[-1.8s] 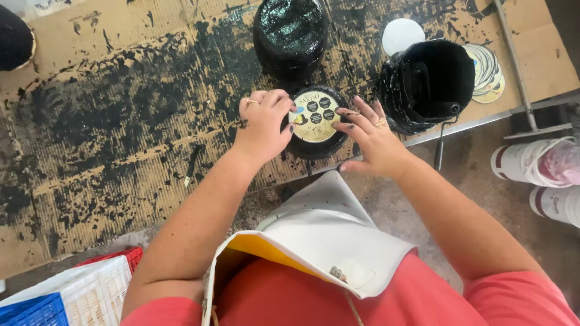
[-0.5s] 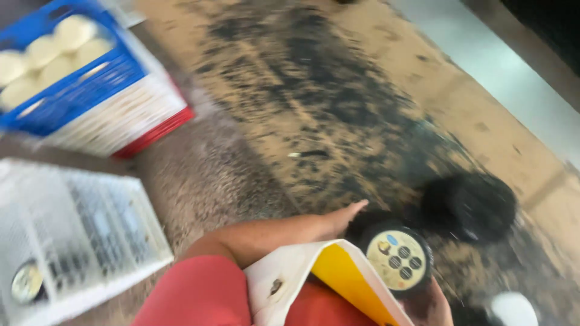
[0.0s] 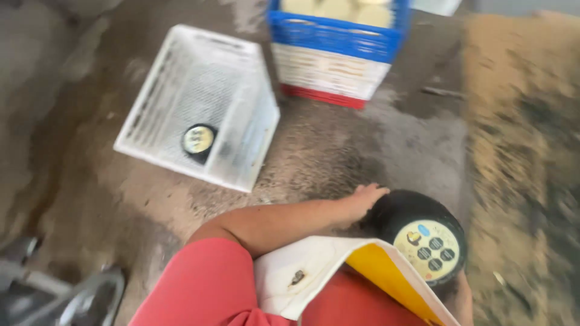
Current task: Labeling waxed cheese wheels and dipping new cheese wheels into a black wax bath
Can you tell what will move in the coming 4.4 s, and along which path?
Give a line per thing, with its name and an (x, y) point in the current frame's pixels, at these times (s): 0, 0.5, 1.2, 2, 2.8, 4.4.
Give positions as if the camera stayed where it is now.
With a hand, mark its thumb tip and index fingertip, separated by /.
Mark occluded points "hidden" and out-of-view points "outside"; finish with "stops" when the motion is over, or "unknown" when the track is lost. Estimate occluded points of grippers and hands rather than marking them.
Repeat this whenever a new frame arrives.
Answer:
black waxed cheese wheel with label: (418, 239) (230, 121) (160, 124) (142, 129) hidden hidden
left hand: (385, 191)/(379, 190) (195, 119)/(201, 126) (135, 134)/(140, 136) (162, 159)/(146, 152) (266, 156)/(268, 155) outside

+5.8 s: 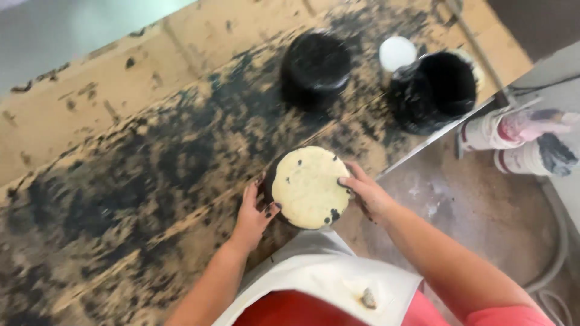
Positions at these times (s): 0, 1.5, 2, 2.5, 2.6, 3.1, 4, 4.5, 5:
black waxed cheese wheel without label: (308, 187) (347, 164) stops
black wax bucket: (434, 91) (452, 87) (469, 89) (479, 90) (482, 89) stops
small black paint roller: hidden (484, 113) (493, 97) (481, 110) (476, 113) (458, 129) (472, 116) stops
left hand: (280, 207)/(263, 182) (412, 80)/(404, 83) (422, 97)/(420, 96) (439, 97)/(433, 98) (444, 96)/(437, 97) (452, 94)/(446, 95) (452, 92)/(450, 94) stops
right hand: (336, 182)/(335, 165) (496, 130)/(493, 120) (525, 107)/(513, 100) (494, 116)/(496, 110) (490, 120)/(493, 118) (469, 139)/(467, 136) (481, 120)/(475, 115) (479, 121)/(474, 116) (478, 119)/(482, 119)

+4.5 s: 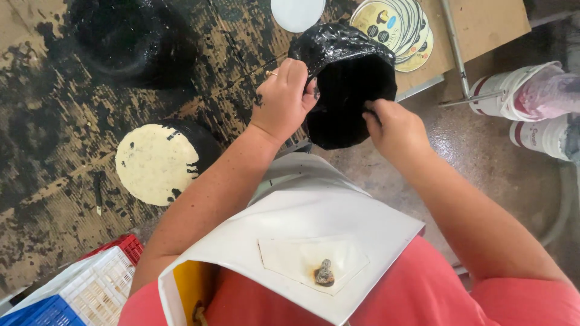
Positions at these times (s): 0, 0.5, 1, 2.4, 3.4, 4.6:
black wax bucket: (343, 85) (344, 85) (338, 82) (313, 84) stops
small black paint roller: (364, 107) (368, 104) (368, 95) (160, 165) (120, 131) (118, 145)
left hand: (308, 81)/(301, 84) (311, 80)/(303, 82) (305, 70)/(293, 70) (142, 210)/(143, 207) (142, 201)/(146, 197) (135, 198)/(145, 192)
right hand: (368, 117)/(369, 108) (375, 112)/(384, 112) (375, 103)/(377, 97) (191, 151)/(178, 151) (139, 119)/(141, 117) (123, 138)/(130, 128)

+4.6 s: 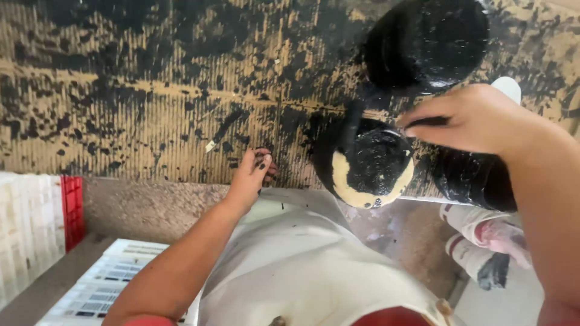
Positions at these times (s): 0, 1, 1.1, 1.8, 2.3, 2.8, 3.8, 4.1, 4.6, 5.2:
small black paint roller: (372, 129) (375, 158) (341, 157) (343, 173) (327, 177) (328, 188) (354, 213) (356, 175) (351, 214) (372, 236)
left hand: (267, 158)/(269, 155) (263, 163)/(262, 158) (264, 161)/(262, 157) (263, 190)/(260, 184) (256, 230)/(253, 222) (252, 211)/(248, 203) (230, 180)/(228, 171) (232, 179)/(229, 170) (227, 177)/(226, 168) (226, 177)/(225, 167)
right hand: (413, 138)/(402, 126) (413, 175)/(402, 163) (379, 177)/(378, 172) (364, 216)/(368, 215) (344, 209)/(343, 204) (347, 227)/(347, 222) (365, 239)/(363, 231) (366, 215)/(363, 205) (365, 248)/(367, 235) (389, 271)/(394, 266)

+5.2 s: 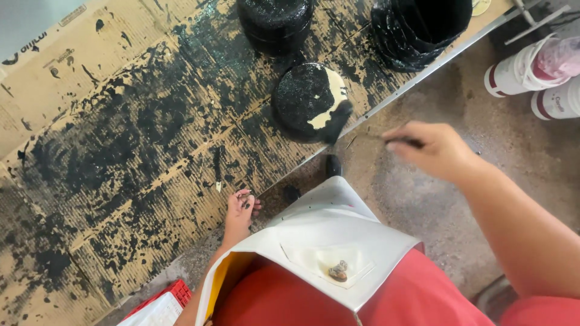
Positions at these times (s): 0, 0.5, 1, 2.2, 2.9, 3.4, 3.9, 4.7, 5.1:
small black paint roller: (352, 136) (351, 133) (355, 117) (350, 74) (326, 94) (313, 114) (352, 69) (347, 80) (344, 68)
left hand: (250, 197)/(246, 193) (260, 190)/(255, 186) (270, 182)/(265, 179) (285, 188)/(278, 190) (291, 190)/(283, 189) (293, 183)/(286, 185) (290, 196)/(282, 196) (299, 186)/(290, 187) (304, 190)/(294, 190)
right hand: (387, 147)/(389, 140) (388, 128)/(383, 119) (396, 109)/(399, 102) (383, 87)/(387, 84) (364, 96)/(361, 97) (344, 102)/(333, 102) (391, 63)/(380, 64) (378, 101)/(368, 99) (368, 85)/(359, 82)

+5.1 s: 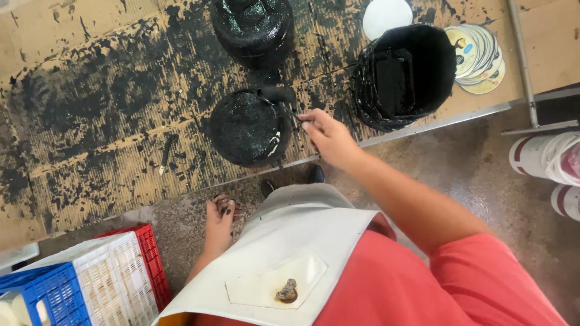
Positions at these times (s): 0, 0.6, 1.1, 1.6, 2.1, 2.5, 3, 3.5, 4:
small black paint roller: (289, 106) (286, 116) (272, 138) (298, 151) (290, 138) (295, 148) (296, 144) (277, 174) (277, 175)
left hand: (230, 202)/(225, 197) (216, 204)/(212, 199) (195, 213)/(194, 205) (182, 215)/(183, 208) (184, 216)/(185, 208) (174, 217)/(174, 212) (179, 216)/(178, 209) (182, 218)/(182, 209) (185, 221)/(185, 212)
right hand: (308, 131)/(302, 124) (299, 155)/(300, 147) (279, 174)/(279, 162) (299, 183)/(301, 176) (289, 168)/(292, 162) (300, 167)/(293, 179) (301, 163)/(291, 179) (283, 194)/(274, 210) (279, 194)/(271, 211)

